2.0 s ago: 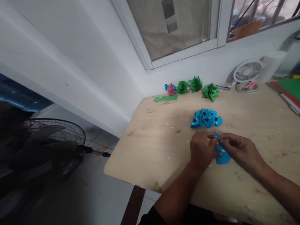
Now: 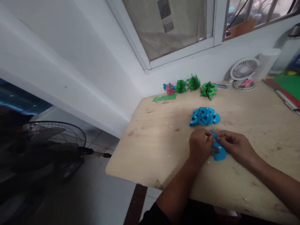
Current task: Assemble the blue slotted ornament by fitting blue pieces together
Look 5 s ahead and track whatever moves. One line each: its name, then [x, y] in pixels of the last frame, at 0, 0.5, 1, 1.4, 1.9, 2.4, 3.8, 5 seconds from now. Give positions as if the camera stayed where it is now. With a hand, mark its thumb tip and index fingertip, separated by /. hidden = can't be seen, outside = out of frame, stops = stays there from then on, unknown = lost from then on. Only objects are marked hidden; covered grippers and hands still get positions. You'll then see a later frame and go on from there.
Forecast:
blue scalloped paper piece: [220, 148] [220, 148] [221, 148] [221, 149] [221, 148] [221, 149] [222, 146] [214, 132]
left hand: [209, 137]/[212, 136] [211, 137]/[213, 136] [211, 135]/[212, 136] [212, 136]/[212, 137] [212, 135]/[213, 136] [211, 136]/[213, 137] [205, 134]/[207, 133] [211, 131]/[210, 135]

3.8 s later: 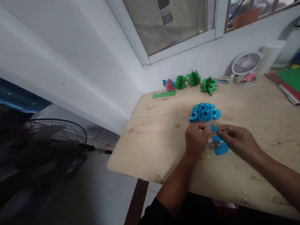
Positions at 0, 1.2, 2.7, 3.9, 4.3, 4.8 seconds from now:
blue scalloped paper piece: [222, 142] [214, 128] [219, 125] stops
left hand: [205, 130]/[207, 129] [212, 127]/[210, 130] [217, 134]/[219, 133] [218, 134]/[219, 134] [217, 133]/[219, 136] [217, 134]/[218, 133]
right hand: [215, 133]/[216, 135] [215, 132]/[215, 134] [217, 127]/[225, 139] [218, 129]/[224, 140] stops

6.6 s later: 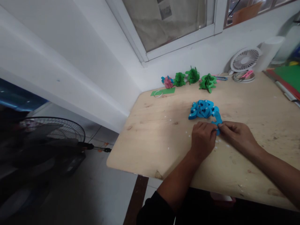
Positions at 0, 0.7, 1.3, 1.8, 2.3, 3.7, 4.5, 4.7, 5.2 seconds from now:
blue scalloped paper piece: [193, 111] [193, 111] [193, 111] [193, 111] [193, 111] [193, 112] [188, 124] stops
left hand: [215, 130]/[216, 130] [215, 130]/[216, 132] [215, 129]/[216, 130] [214, 129]/[216, 131] [204, 128]/[206, 126] [191, 119]/[192, 118] [188, 132]/[186, 127] [184, 123]/[182, 125] [187, 123]/[185, 126]

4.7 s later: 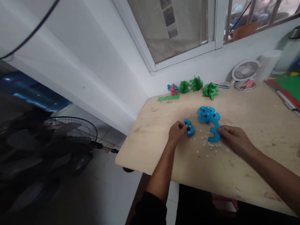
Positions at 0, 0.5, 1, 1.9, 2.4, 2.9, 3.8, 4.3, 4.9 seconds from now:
blue scalloped paper piece: [216, 129] [216, 130] [215, 130] [215, 131] [214, 130] [212, 133] [215, 132] [223, 133] [229, 134]
blue scalloped paper piece: [190, 128] [191, 129] [198, 134] [199, 136] [204, 130] [205, 130] [201, 129] [201, 131] [203, 132]
left hand: [187, 127]/[185, 128] [189, 127]/[187, 130] [195, 130]/[194, 126] [198, 130]/[196, 127] [207, 125]/[200, 118] [211, 125]/[205, 120] [201, 120]/[195, 116] [201, 121]/[196, 117] [204, 123]/[199, 118]
right hand: [214, 129]/[222, 140] [213, 130]/[221, 139] [213, 129]/[219, 139] [213, 130]/[218, 139] [215, 128]/[216, 137] [215, 129]/[211, 136] [216, 129]/[215, 134] unknown

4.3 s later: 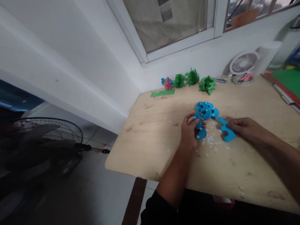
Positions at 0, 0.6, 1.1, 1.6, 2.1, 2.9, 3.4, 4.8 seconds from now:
blue scalloped paper piece: [224, 131] [229, 131] [227, 124] stops
blue scalloped paper piece: [201, 129] [203, 130] [211, 130] [217, 133] [217, 133] [221, 141] [221, 141] [221, 137]
left hand: [202, 119]/[195, 114] [205, 121]/[198, 115] [215, 122]/[207, 116] [221, 128]/[211, 115] [214, 125]/[209, 116] [217, 125]/[215, 122] [216, 125]/[217, 122] [214, 126]/[218, 127]

